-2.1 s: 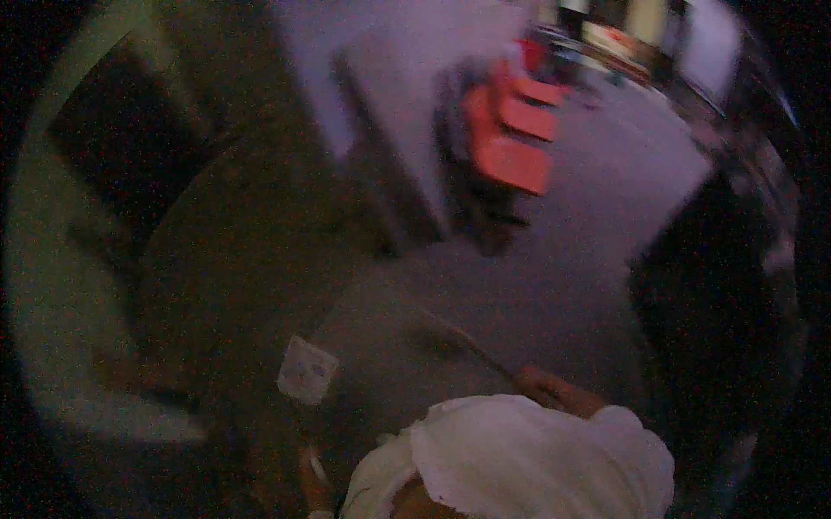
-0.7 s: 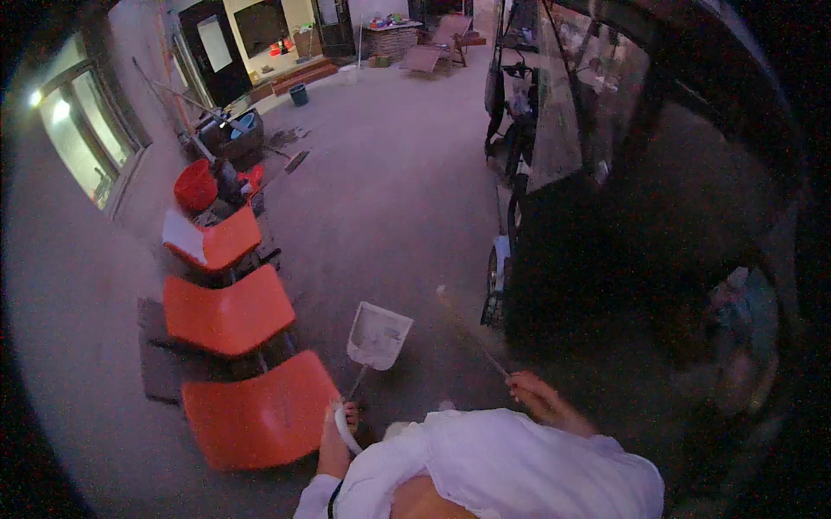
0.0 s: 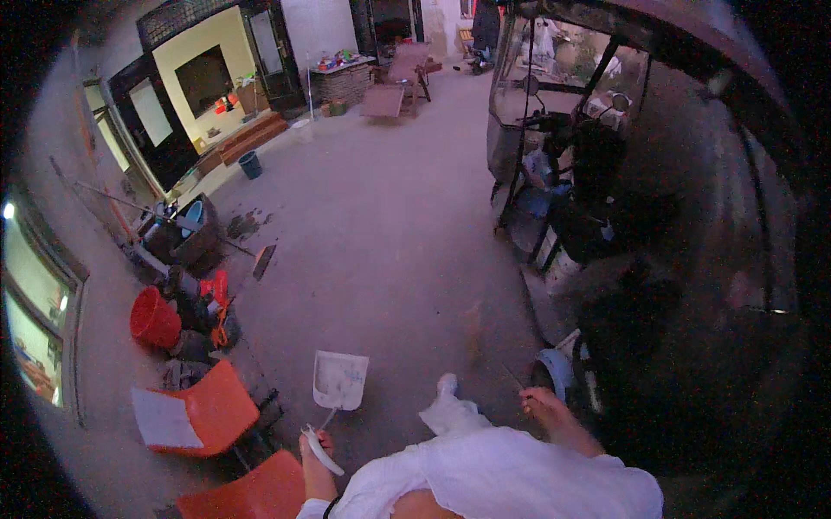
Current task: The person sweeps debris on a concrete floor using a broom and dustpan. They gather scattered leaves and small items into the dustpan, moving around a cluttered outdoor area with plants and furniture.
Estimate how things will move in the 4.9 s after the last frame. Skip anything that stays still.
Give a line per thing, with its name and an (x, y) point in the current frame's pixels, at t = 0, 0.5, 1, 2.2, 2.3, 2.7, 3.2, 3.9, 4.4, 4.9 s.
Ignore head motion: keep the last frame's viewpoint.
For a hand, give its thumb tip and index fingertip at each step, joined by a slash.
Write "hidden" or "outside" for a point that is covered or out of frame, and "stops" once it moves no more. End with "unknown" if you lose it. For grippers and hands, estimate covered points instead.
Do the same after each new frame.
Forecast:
long-handled broom: (503, 366) (466, 100) (502, 91) (487, 69) (484, 73) (516, 65) (501, 63) (532, 39) (557, 36) outside
white long-handled dustpan: (339, 387) (347, 129) (413, 59) (430, 72) (435, 67) (443, 63) (461, 51) (475, 23) (461, 7) outside
left hand: (304, 433)/(316, 433) (318, 147)/(325, 149) (394, 59)/(396, 60) (411, 69)/(412, 68) (417, 63)/(419, 63) (426, 57)/(429, 57) (441, 46)/(442, 45) (447, 11)/(446, 12) outside outside
right hand: (523, 390)/(521, 396) (483, 109)/(483, 111) (522, 94)/(524, 99) (503, 67)/(505, 69) (496, 71)/(497, 74) (526, 63)/(527, 65) (513, 63)/(515, 65) (523, 34)/(527, 39) (532, 35)/(535, 36) outside

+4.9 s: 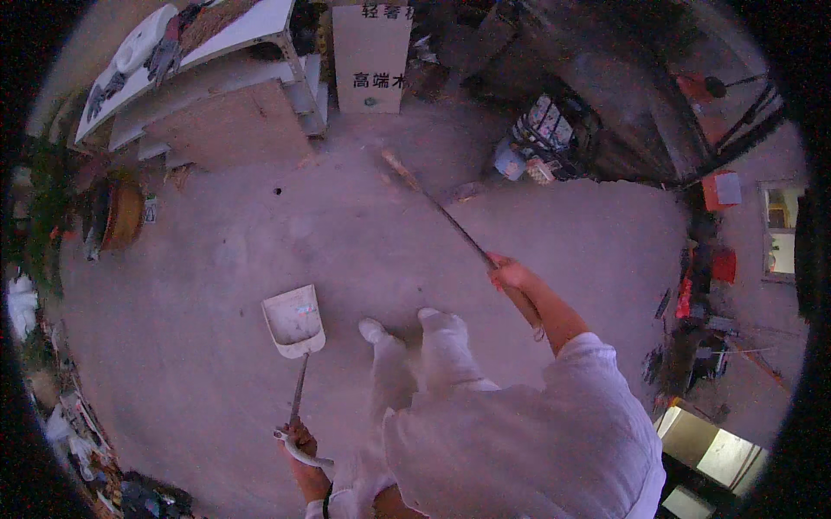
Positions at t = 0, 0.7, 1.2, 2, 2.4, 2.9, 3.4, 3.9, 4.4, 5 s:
long-handled broom: (457, 227) (533, 177) (532, 167) (575, 167) (573, 157) (580, 157) (604, 164) (590, 152) (602, 179) (629, 253)
white long-handled dustpan: (296, 328) (366, 312) (394, 275) (451, 230) (476, 212) (481, 210) (496, 203) (524, 189) (534, 190) (522, 214)
left hand: (290, 429)/(296, 433) (352, 426)/(360, 430) (370, 392)/(376, 395) (435, 343)/(446, 345) (463, 318)/(475, 319) (468, 315)/(479, 317) (489, 301)/(502, 306) (528, 280)/(537, 286) (523, 272)/(534, 276) (481, 280)/(490, 289)
right hand: (492, 276)/(486, 256) (534, 213)/(531, 202) (540, 209)/(539, 200) (600, 218)/(594, 200) (591, 193)/(589, 181) (588, 191)/(586, 181) (628, 206)/(623, 191) (602, 186)/(600, 177) (617, 225)/(612, 220) (644, 305)/(638, 290)

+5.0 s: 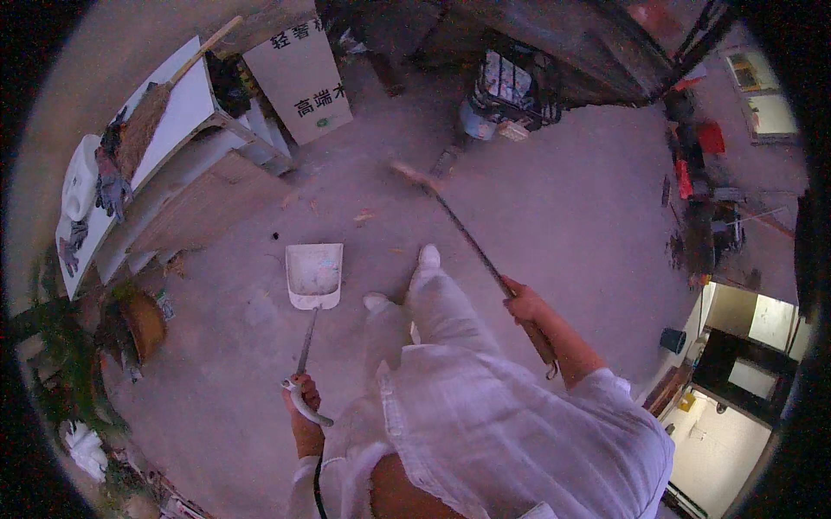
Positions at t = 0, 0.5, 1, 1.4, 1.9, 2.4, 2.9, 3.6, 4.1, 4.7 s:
long-handled broom: (470, 241) (495, 245) (513, 210) (502, 215) (450, 127) (410, 129) (402, 161) (438, 158) (439, 187) (449, 159)
white long-handled dustpan: (314, 283) (329, 275) (356, 247) (354, 234) (341, 231) (330, 239) (332, 250) (330, 233) (345, 228) (356, 220)
dark reddish brick: (444, 163) (444, 163) (475, 125) (457, 105) stops
left hand: (293, 374)/(300, 381) (305, 364)/(312, 368) (317, 350)/(328, 347) (315, 335)/(322, 335) (326, 345)/(335, 348) (339, 346)/(346, 344) (346, 335)/(353, 335) (327, 324)/(331, 327) (310, 293)/(319, 295) (326, 286)/(335, 283)
right hand: (509, 303)/(504, 279) (520, 296)/(514, 277) (536, 277)/(534, 255) (534, 263)/(527, 246) (461, 154)/(457, 146) (449, 154)/(440, 146) (451, 174)/(435, 165) (490, 178)/(481, 170) (462, 216)/(457, 213) (483, 184)/(476, 175)

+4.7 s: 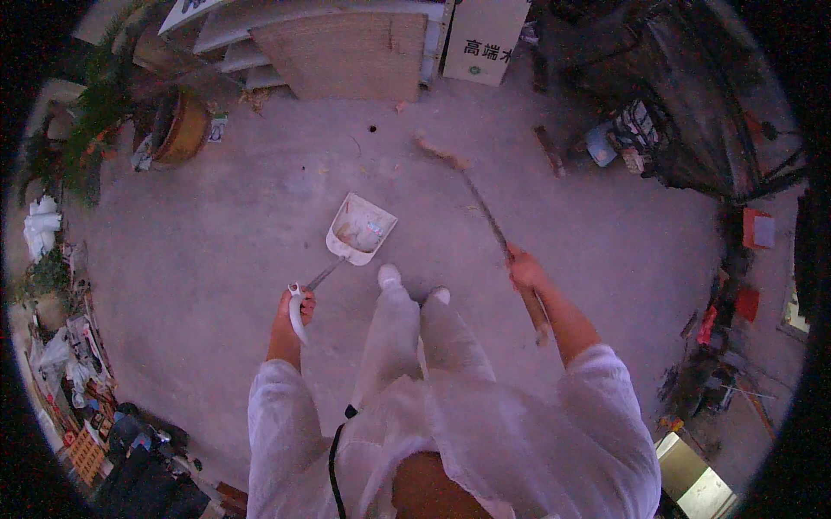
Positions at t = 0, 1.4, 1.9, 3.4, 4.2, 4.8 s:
long-handled broom: (488, 218) (462, 286) (475, 157) (286, 88) (259, 76) (260, 85)
white long-handled dustpan: (357, 235) (393, 222) (384, 204) (223, 168) (193, 153) (208, 149)
green and white plastic packet: (217, 128) (217, 128) (217, 128) (217, 128) (217, 128) (209, 60)
pile of dry yellow leaves: (255, 99) (255, 99) (255, 99) (255, 99) (255, 99) (225, 54)
left hand: (293, 287)/(304, 289) (323, 262)/(334, 269) (331, 262)/(340, 268) (201, 245)/(206, 247) (158, 223)/(158, 227) (162, 217)/(163, 219)
right hand: (509, 263)/(508, 249) (493, 341)/(491, 327) (487, 196)/(487, 188) (277, 110)/(284, 107) (268, 94)/(270, 85) (274, 103)/(279, 103)

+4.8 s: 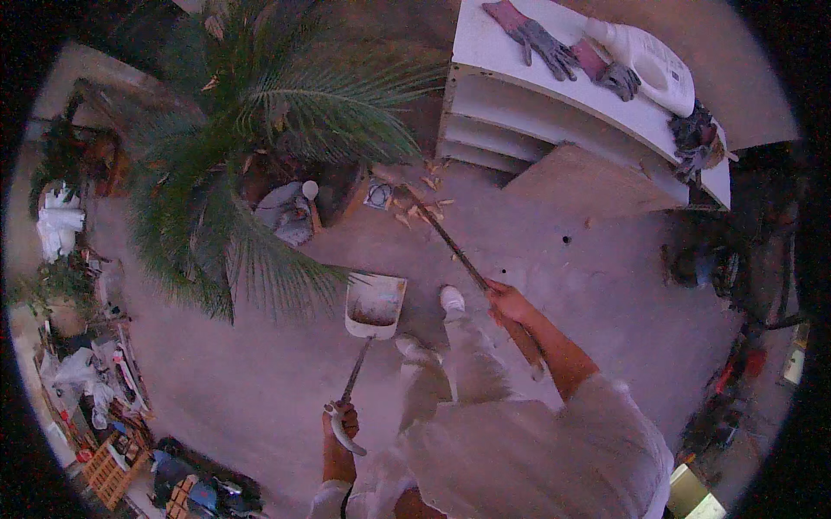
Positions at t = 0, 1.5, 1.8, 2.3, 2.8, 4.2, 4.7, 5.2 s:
long-handled broom: (451, 244) (489, 266) (482, 255) (475, 218) (466, 212) (489, 296) (511, 264) (513, 254)
green and white plastic packet: (379, 195) (408, 260) stops
pile of dry yellow leaves: (422, 208) (435, 237) stops
left hand: (333, 403)/(340, 408) (322, 407)/(330, 417) (325, 408)/(329, 416) (325, 408)/(330, 415) (325, 406)/(331, 412) (296, 380)/(289, 375) (396, 303)/(390, 300) (392, 284)/(376, 288)
right hand: (487, 294)/(483, 283) (528, 316)/(525, 302) (511, 295)/(507, 283) (506, 270)/(503, 258) (494, 262)/(489, 247) (541, 362)/(539, 341) (562, 345)/(563, 344) (562, 342)/(561, 347)

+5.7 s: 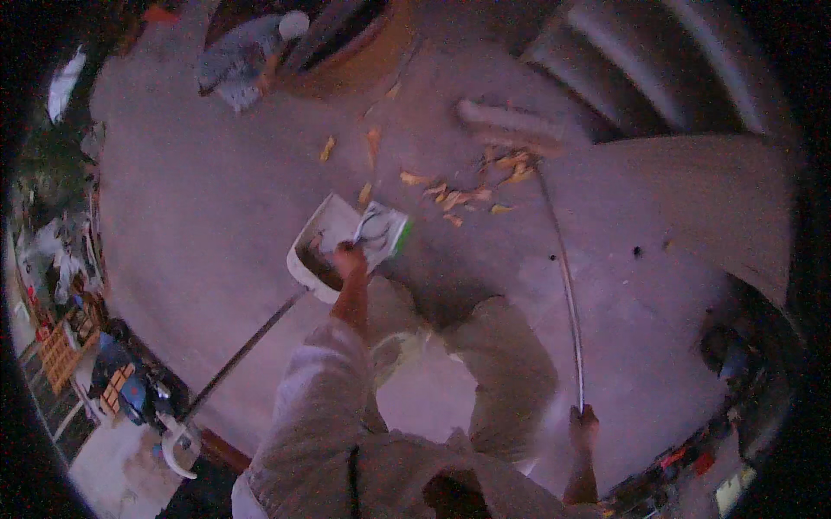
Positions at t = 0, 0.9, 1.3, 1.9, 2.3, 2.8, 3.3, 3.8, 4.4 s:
long-handled broom: (565, 266) (588, 385) (608, 362) (559, 387) (573, 176) (607, 276) (471, 253) (575, 153) (642, 287)
white long-handled dustpan: (325, 253) (325, 253) (325, 253) (325, 253) (325, 253) (325, 253) (346, 267) (354, 272) (339, 261)
pile of dry yellow leaves: (470, 188) (470, 188) (470, 188) (465, 235) (449, 241) stops
right hand: (576, 411)/(579, 415) (578, 489)/(582, 481) (602, 473)/(611, 452) (567, 480)/(573, 453) (588, 283)/(587, 237) (662, 396)/(663, 359) (576, 343)/(555, 298) (625, 295)/(625, 250) (641, 382)/(643, 353)

